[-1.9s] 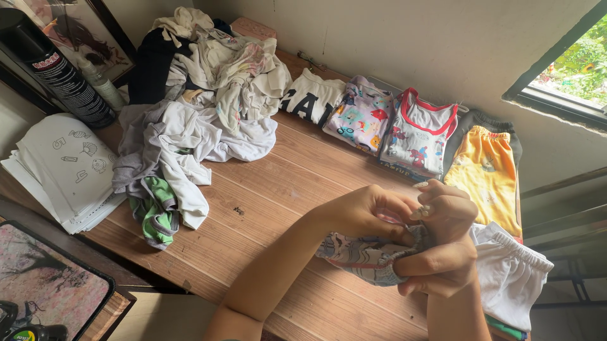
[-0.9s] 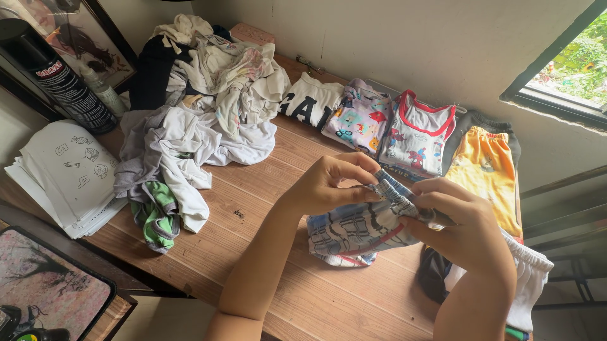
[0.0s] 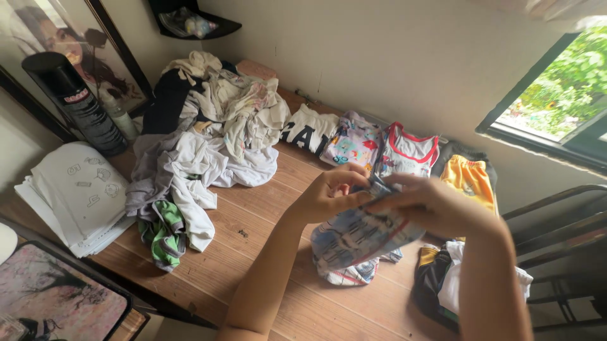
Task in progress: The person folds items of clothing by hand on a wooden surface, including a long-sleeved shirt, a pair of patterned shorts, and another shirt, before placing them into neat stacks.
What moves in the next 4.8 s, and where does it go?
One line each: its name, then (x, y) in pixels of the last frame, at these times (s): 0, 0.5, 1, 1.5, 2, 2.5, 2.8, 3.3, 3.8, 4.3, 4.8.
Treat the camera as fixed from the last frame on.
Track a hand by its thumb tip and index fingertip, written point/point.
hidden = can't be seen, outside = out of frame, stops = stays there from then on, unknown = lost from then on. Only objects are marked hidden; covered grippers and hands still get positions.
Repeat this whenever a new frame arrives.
blue plaid shorts: (362, 237) (390, 176) (403, 96) (353, 112) (347, 110) (357, 120) (371, 116) (339, 160) (388, 126) (372, 166) (327, 240)
left hand: (365, 203)/(370, 191) (370, 154)/(364, 137) (374, 200)/(365, 187) (383, 213)/(362, 178) (357, 201)/(321, 178) (370, 181)/(363, 160) (329, 149)/(327, 142) (306, 152)/(303, 129) (311, 142)/(311, 126) (262, 147)/(266, 148) (289, 198)/(287, 190)
right hand: (401, 218)/(373, 206) (454, 79)/(415, 76) (440, 44)/(425, 2) (391, 57)/(390, 5) (383, 64)/(383, 7) (390, 63)/outside (431, 47)/(440, 4) (436, 92)/(426, 57) (461, 41)/(457, 10) (472, 73)/(462, 71) (407, 219)/(391, 203)

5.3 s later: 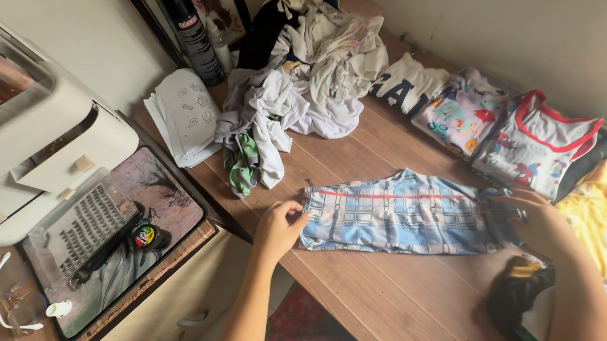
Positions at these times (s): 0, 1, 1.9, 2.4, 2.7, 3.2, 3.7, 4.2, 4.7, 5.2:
blue plaid shorts: (403, 216) (428, 216) (421, 215) (424, 217) (391, 221) (378, 217) (365, 211) (367, 216) (379, 234) (505, 237)
left hand: (308, 215)/(298, 210) (357, 260)/(348, 200) (432, 259)/(441, 199) (348, 248)/(339, 196) (329, 186)/(347, 169) (363, 220)/(370, 194) (374, 214)/(381, 197) (369, 247)/(343, 188) (344, 226)/(333, 199) (377, 175)/(376, 143)
right hand: (511, 223)/(492, 198) (537, 216)/(526, 189) (538, 211)/(529, 185) (547, 209)/(535, 183) (458, 205)/(460, 166) (434, 207)/(432, 189) (393, 213)/(384, 202) (388, 255)/(383, 183) (368, 230)/(367, 205) (533, 209)/(527, 185)

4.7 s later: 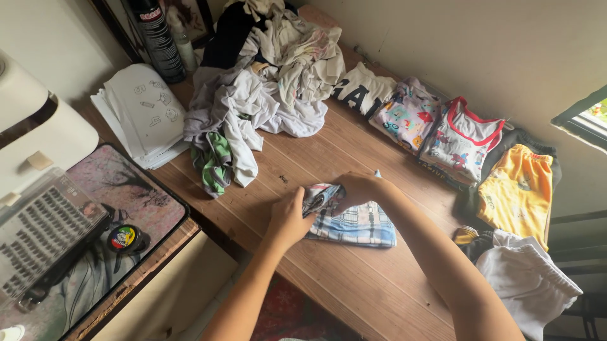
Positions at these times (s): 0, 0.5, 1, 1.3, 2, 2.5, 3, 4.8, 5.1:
blue plaid shorts: (351, 218) (465, 199) (543, 189) (545, 191) (522, 192) stops
white T-shirt: (289, 117) (289, 117) (289, 117) (289, 117) (289, 117) (289, 117) (291, 118) (368, 174) (340, 201)
left hand: (317, 216)/(305, 191) (347, 165)/(343, 137) (347, 156)/(344, 138) (349, 157)/(347, 139) (346, 159)/(345, 142) (277, 136)/(269, 123) (292, 137)/(276, 114) (332, 97)/(329, 87) (276, 165)/(279, 172)
right hand: (338, 218)/(335, 196) (468, 186)/(462, 169) (554, 191)/(548, 192) (545, 218)/(561, 191) (504, 223)/(501, 207) (305, 142)/(312, 124) (346, 97)/(338, 102) (388, 239)/(393, 211) (342, 275)/(339, 260)

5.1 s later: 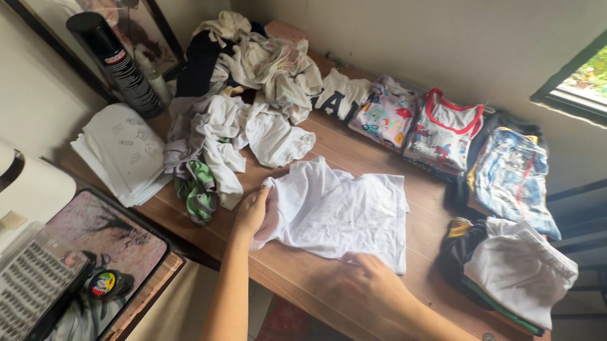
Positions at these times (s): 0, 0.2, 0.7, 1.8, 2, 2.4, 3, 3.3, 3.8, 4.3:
white T-shirt: (337, 210) (337, 214) (373, 118) (383, 176) (337, 154) (351, 217) (346, 218) (347, 219) (340, 216) (373, 173)
left hand: (266, 187)/(270, 192) (273, 205)/(273, 216) (264, 78)/(259, 70) (241, 135)/(242, 130) (236, 146)/(227, 126) (264, 243)/(245, 231) (254, 211)/(243, 214) (256, 214)/(246, 216) (250, 209)/(239, 192) (247, 139)/(245, 124)
right hand: (344, 288)/(339, 273) (362, 274)/(360, 252) (492, 150)/(489, 149) (515, 161)/(502, 159) (527, 182)/(516, 178) (431, 278)/(423, 269) (420, 246)/(440, 235) (428, 242)/(435, 237) (426, 252)/(431, 223) (518, 181)/(550, 151)

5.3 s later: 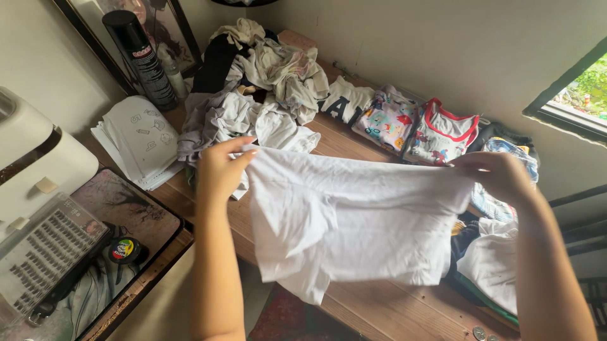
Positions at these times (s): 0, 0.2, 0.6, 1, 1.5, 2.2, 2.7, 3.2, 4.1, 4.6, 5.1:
white T-shirt: (356, 216) (348, 191) (347, 204) (348, 218) (345, 222) (348, 222) (343, 225) (341, 224) (351, 193) (338, 219) (342, 215)
left hand: (254, 155)/(251, 138) (270, 147)/(269, 139) (261, 202)/(256, 197) (265, 228)/(265, 226) (261, 247)/(260, 240) (294, 259)/(303, 250) (319, 233)/(321, 215) (321, 239)/(300, 191) (283, 199)/(290, 183) (254, 243)/(253, 235) (274, 199)/(266, 193)
right hand: (466, 171)/(461, 163) (436, 164)/(427, 158) (452, 208)/(448, 203) (439, 228)/(433, 222) (438, 242)/(439, 241) (407, 254)/(393, 241) (336, 228)/(331, 204) (349, 224)/(359, 196) (416, 209)/(415, 192) (437, 224)/(416, 215) (314, 202)/(318, 191)

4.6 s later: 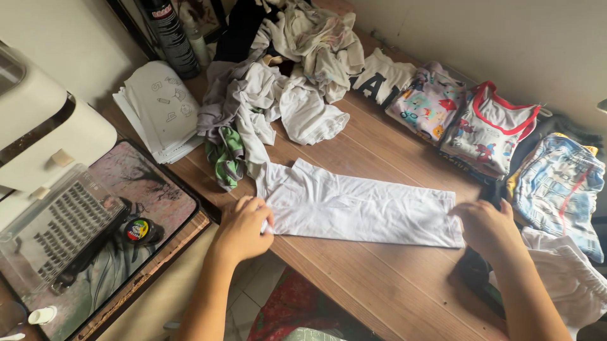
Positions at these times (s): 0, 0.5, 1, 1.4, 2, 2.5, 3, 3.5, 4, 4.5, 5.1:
left hand: (268, 225)/(269, 218) (291, 181)/(284, 174) (285, 197)/(290, 193) (313, 196)/(317, 178) (325, 206)/(318, 192) (318, 208)/(309, 195) (316, 196)/(310, 183) (351, 219)/(351, 194) (324, 214)/(321, 202) (341, 212)/(339, 201) (344, 239)/(344, 235)
right hand: (467, 223)/(444, 211) (333, 188)/(338, 176) (335, 208)/(330, 205) (330, 202)/(319, 176) (383, 221)/(387, 196) (445, 252)/(438, 234) (458, 210)/(453, 209) (467, 237)/(456, 235) (466, 223)/(458, 219) (451, 224)/(445, 218) (462, 228)/(453, 221)

